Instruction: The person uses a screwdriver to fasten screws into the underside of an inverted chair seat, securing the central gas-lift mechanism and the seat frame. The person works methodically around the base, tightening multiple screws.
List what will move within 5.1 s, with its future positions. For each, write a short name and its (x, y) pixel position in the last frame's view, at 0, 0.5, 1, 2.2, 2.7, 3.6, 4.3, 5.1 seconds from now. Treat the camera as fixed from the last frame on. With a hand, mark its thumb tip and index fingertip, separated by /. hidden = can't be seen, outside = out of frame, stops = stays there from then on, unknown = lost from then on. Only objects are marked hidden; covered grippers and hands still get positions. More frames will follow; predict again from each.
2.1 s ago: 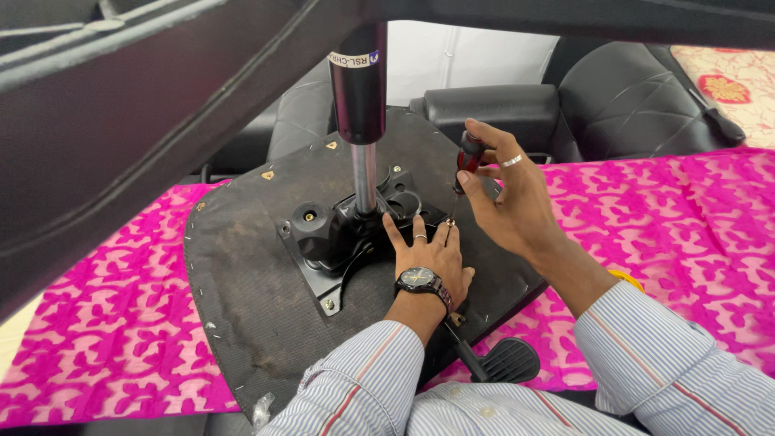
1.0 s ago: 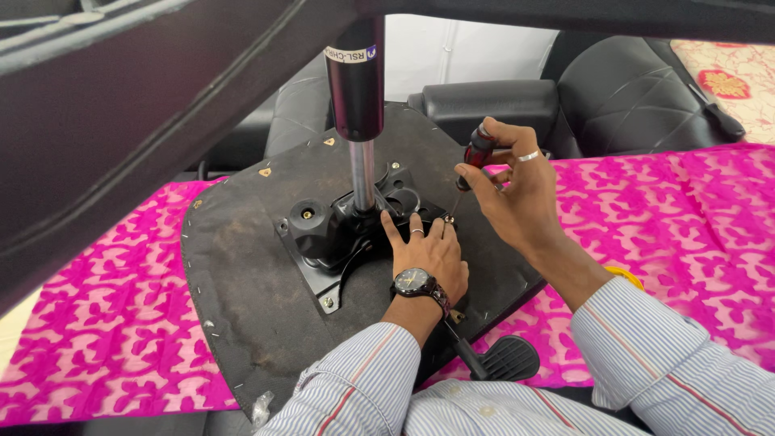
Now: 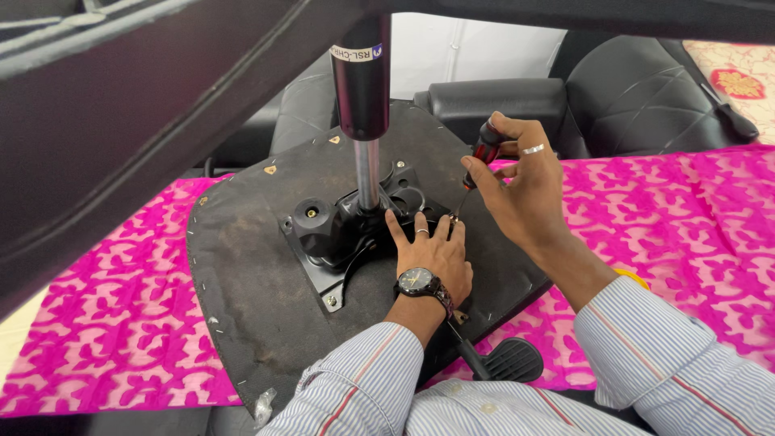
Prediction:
red and black screwdriver: (480, 159) (476, 154) (466, 158) (478, 158) (473, 155) (456, 158) (468, 152) (468, 153)
right hand: (468, 163)/(494, 124) (466, 158)/(482, 119) (460, 166)/(470, 124) (469, 156)/(492, 125) (463, 159)/(480, 122) (439, 165)/(453, 129) (459, 154)/(472, 119) (455, 152)/(476, 115)

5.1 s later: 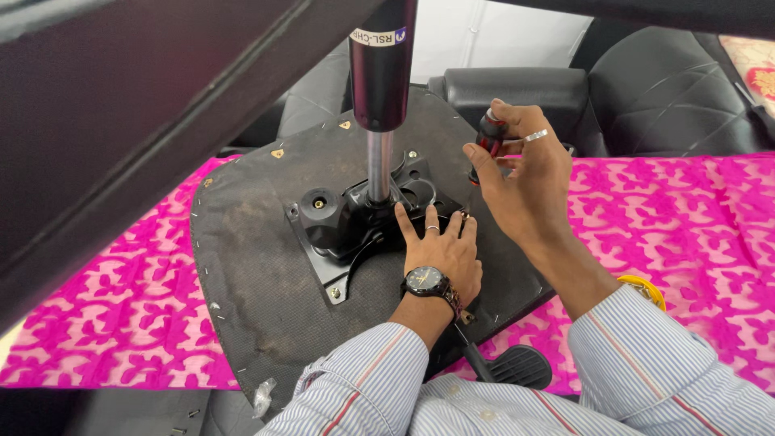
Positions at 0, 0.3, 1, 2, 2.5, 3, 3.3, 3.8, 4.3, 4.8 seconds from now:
right hand: (470, 149)/(495, 111) (474, 152)/(501, 110) (478, 154)/(507, 119) (484, 151)/(509, 114) (478, 155)/(498, 120) (477, 155)/(500, 119) (483, 153)/(505, 114) (474, 153)/(495, 117) (479, 153)/(502, 120) (478, 160)/(508, 123)

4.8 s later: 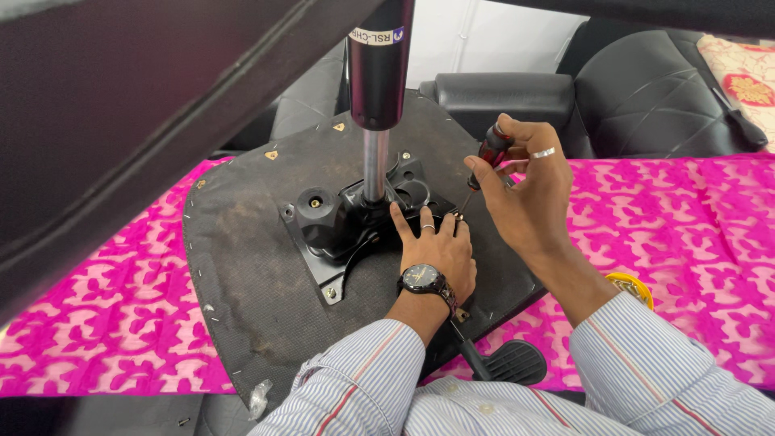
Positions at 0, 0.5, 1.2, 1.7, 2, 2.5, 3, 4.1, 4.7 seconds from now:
right hand: (475, 160)/(504, 125) (473, 159)/(508, 131) (469, 150)/(496, 119) (467, 148)/(501, 124) (469, 143)/(492, 118) (473, 141)/(498, 112) (464, 153)/(491, 124) (464, 153)/(489, 119) (487, 149)/(516, 112)

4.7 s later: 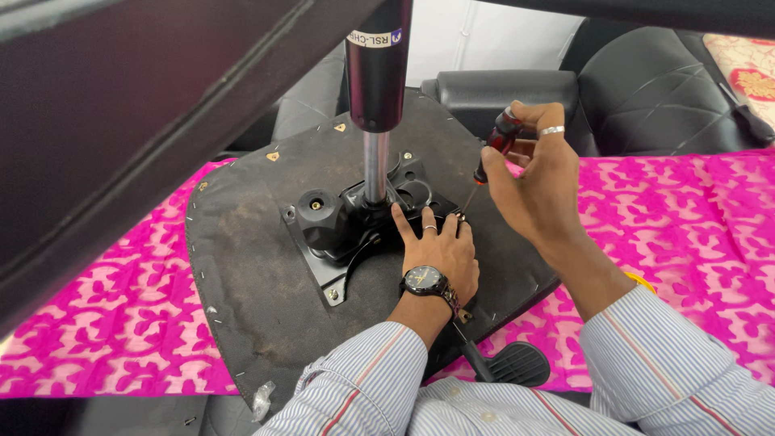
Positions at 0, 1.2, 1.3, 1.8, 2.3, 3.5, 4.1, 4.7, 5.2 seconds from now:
right hand: (487, 148)/(516, 111) (470, 153)/(503, 121) (471, 152)/(502, 118) (471, 152)/(500, 121) (472, 142)/(498, 118) (484, 156)/(514, 128) (490, 154)/(520, 120) (488, 150)/(514, 120) (493, 154)/(525, 128)

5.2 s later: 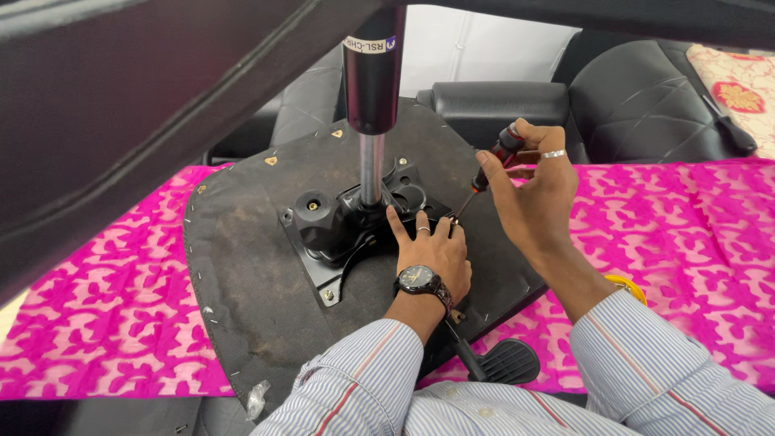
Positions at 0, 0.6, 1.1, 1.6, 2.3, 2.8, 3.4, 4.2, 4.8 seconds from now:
red and black screwdriver: (495, 160) (494, 160) (488, 159) (489, 160) (479, 157) (483, 157) stops
right hand: (487, 157)/(517, 132) (484, 156)/(509, 125) (477, 157)/(504, 122) (479, 161)/(509, 127) (468, 158)/(494, 125) (471, 160)/(499, 130) (477, 155)/(509, 124) (480, 154)/(511, 128) (478, 157)/(505, 129)

